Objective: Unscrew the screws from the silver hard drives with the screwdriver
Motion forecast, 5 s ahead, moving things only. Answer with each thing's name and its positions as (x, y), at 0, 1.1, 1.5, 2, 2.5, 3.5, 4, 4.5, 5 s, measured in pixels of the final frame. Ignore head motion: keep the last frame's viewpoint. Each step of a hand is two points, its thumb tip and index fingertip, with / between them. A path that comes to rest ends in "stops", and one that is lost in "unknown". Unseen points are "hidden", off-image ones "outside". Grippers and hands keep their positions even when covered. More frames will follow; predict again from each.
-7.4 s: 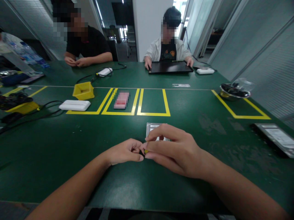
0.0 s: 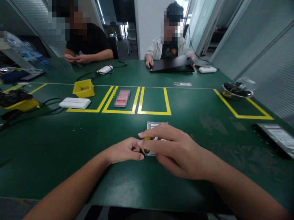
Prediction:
black and yellow screwdriver: (147, 145) (155, 147) (177, 123) (174, 113) (177, 122) (184, 123) stops
left hand: (146, 159)/(149, 154) (145, 159)/(146, 153) (145, 157)/(140, 153) (144, 157)/(140, 153) (144, 156)/(140, 153) (142, 149)/(138, 147) (141, 146)/(137, 145) (142, 146)/(138, 144) (139, 139)/(136, 140)
right hand: (158, 153)/(141, 148) (164, 151)/(151, 143) (179, 125)/(178, 124) (177, 114)/(178, 113) (181, 125)/(179, 119) (176, 131)/(178, 123) (142, 202)/(146, 202) (147, 186)/(153, 187) (159, 157)/(156, 147)

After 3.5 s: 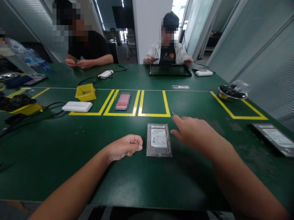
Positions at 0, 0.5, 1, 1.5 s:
left hand: (143, 149)/(140, 147) (142, 146)/(139, 146) (144, 146)/(140, 145) (140, 140)/(138, 141)
right hand: (175, 131)/(176, 124) (145, 198)/(149, 198) (149, 185)/(155, 185) (160, 157)/(157, 147)

